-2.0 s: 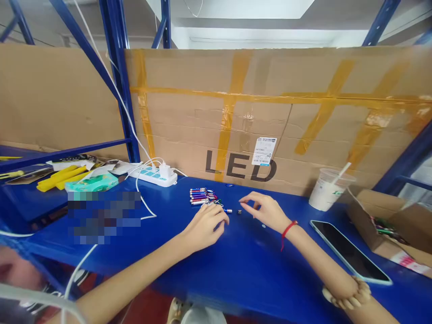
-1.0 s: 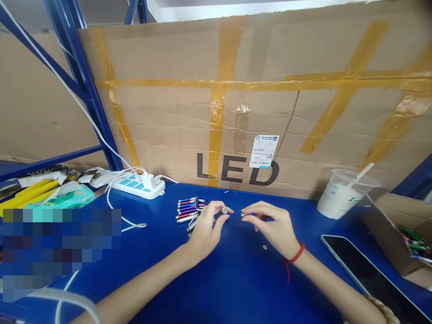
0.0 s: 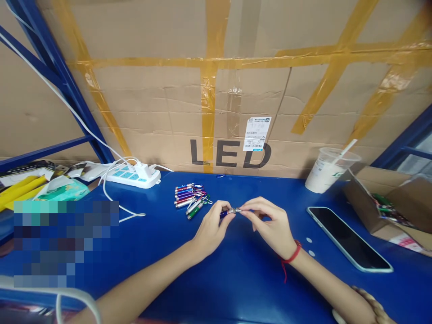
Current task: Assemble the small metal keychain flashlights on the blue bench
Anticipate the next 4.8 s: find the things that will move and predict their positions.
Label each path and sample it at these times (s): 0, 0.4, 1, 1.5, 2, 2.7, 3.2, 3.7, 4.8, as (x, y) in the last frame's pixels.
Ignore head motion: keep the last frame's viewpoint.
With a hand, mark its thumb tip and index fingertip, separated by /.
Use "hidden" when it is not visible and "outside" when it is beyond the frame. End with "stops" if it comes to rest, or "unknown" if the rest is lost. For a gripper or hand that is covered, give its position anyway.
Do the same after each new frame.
blue metal keychain flashlight body: (226, 212) (226, 213) (227, 218) (228, 220) (230, 212) (229, 214) (232, 221) (229, 215) (220, 212)
left hand: (232, 212)/(232, 211) (234, 215)/(232, 214) (234, 216)/(233, 215) (236, 223)/(234, 218) (232, 214)/(235, 212) (231, 217)/(234, 212) (236, 222)/(236, 223) (227, 214)/(234, 217) (227, 211)/(228, 209)
right hand: (244, 210)/(240, 212) (242, 213)/(241, 213) (241, 214)/(239, 215) (239, 214)/(239, 215) (244, 208)/(241, 211) (246, 208)/(241, 209) (245, 209)/(244, 213) (240, 216)/(239, 225) (240, 214)/(238, 214)

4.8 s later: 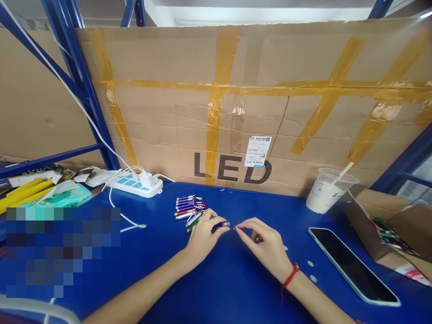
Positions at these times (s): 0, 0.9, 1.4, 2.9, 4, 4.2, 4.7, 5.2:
blue metal keychain flashlight body: (220, 226) (225, 230) (230, 232) (230, 233) (210, 216) (212, 217) stops
small silver flashlight cap: (235, 229) (234, 227) (237, 228) (238, 232) (244, 243) (243, 242) (243, 239) (243, 231)
left hand: (227, 225)/(228, 224) (232, 231)/(233, 234) (233, 234)/(233, 239) (234, 234)/(236, 237) (221, 214)/(222, 211) (223, 216)/(223, 214) (226, 218)/(226, 216) (222, 218)/(223, 214)
right hand: (240, 229)/(238, 230) (240, 228)/(237, 229) (241, 227)/(238, 229) (238, 229)/(236, 232) (235, 244)/(234, 237) (237, 245)/(235, 240) (238, 242)/(236, 238) (244, 233)/(238, 230)

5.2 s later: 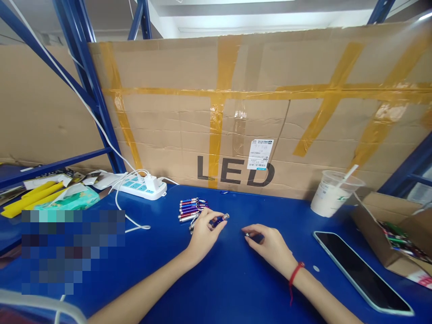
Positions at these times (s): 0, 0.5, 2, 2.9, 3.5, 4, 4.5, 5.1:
blue metal keychain flashlight body: (218, 221) (217, 220) (216, 221) (220, 228) (225, 232) (233, 236) stops
left hand: (225, 221)/(226, 217) (223, 223)/(226, 217) (225, 223)/(225, 223) (227, 227)/(225, 232) (232, 232)/(233, 235) (236, 239)/(235, 237) (235, 240)/(235, 243) (236, 242)/(238, 239)
right hand: (248, 236)/(241, 233) (249, 234)/(241, 229) (245, 236)/(246, 237) (245, 234)/(247, 237) (245, 228)/(242, 229) (241, 231)/(239, 232) (241, 235)/(240, 237) (243, 237)/(239, 241)

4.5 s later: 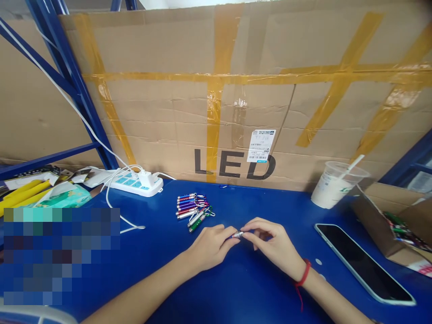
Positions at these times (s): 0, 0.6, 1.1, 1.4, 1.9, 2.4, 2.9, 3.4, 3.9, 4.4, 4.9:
blue metal keychain flashlight body: (234, 236) (234, 236) (233, 234) (228, 224) (233, 231) (235, 234) (235, 238) (235, 241) (235, 239) stops
small silver flashlight cap: (241, 234) (241, 234) (240, 233) (232, 224) (237, 232) (239, 234) (240, 239) stops
left hand: (236, 237)/(235, 240) (237, 239)/(239, 235) (235, 236)/(240, 233) (229, 226)/(234, 222) (232, 230)/(236, 231) (234, 233)/(239, 237) (236, 240)/(241, 243) (234, 241)/(238, 244) (234, 240)/(238, 243) stops
right hand: (243, 232)/(241, 234) (244, 234)/(240, 238) (244, 233)/(241, 239) (245, 232)/(240, 226) (245, 234)/(237, 228) (246, 236)/(240, 233) (247, 239)/(243, 241) (243, 240)/(242, 243) (243, 239)/(242, 241) (242, 236)/(242, 239) (240, 235)/(243, 243)

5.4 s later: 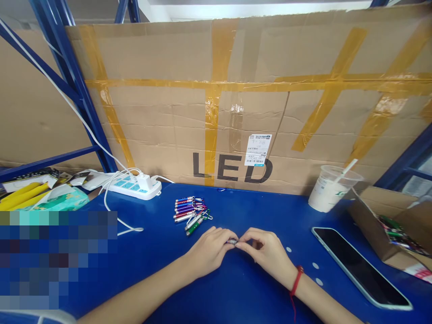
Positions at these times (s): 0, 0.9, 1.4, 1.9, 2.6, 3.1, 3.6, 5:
blue metal keychain flashlight body: (231, 241) (225, 228) (228, 232) (229, 236) (229, 240) (230, 242) (229, 240) (229, 233)
small silver flashlight cap: (236, 242) (228, 227) (233, 232) (234, 235) (234, 240) (235, 242) (235, 241) (234, 233)
left hand: (231, 242)/(237, 244) (223, 228)/(228, 228) (229, 233)/(233, 231) (232, 238)/(235, 236) (234, 241)/(237, 238) (234, 244)/(235, 242) (235, 244)/(235, 240) (229, 234)/(233, 233)
right hand: (236, 241)/(239, 248) (237, 241)/(233, 237) (238, 238)/(233, 230) (239, 237)/(236, 235) (238, 240)/(238, 240) (238, 244)/(239, 246) (237, 239)/(239, 245) (238, 234)/(236, 236)

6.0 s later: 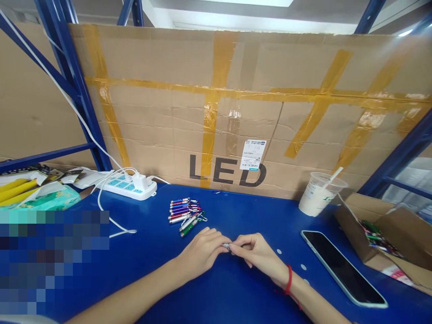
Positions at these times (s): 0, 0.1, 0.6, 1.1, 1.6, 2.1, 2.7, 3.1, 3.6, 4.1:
blue metal keychain flashlight body: (225, 245) (224, 243) (224, 239) (227, 244) (225, 244) (226, 241) (225, 238) (221, 231) (225, 239) (227, 242)
small silver flashlight cap: (229, 247) (228, 245) (228, 239) (230, 245) (229, 244) (230, 242) (230, 237) (225, 231) (229, 239) (231, 242)
left hand: (227, 245)/(230, 249) (227, 243)/(230, 247) (224, 238)/(228, 243) (225, 244)/(229, 251) (227, 244)/(230, 246) (227, 242)/(230, 244) (226, 238)/(228, 239) (221, 231)/(224, 233) (225, 238)/(228, 240) (228, 244)/(231, 240)
right hand: (229, 245)/(230, 255) (229, 241)/(232, 258) (233, 241)/(231, 243) (234, 242)/(232, 247) (231, 242)/(232, 247) (233, 240)/(235, 242) (234, 238)/(232, 238) (233, 240)/(229, 231) (231, 239)/(233, 243) (229, 241)/(231, 252)

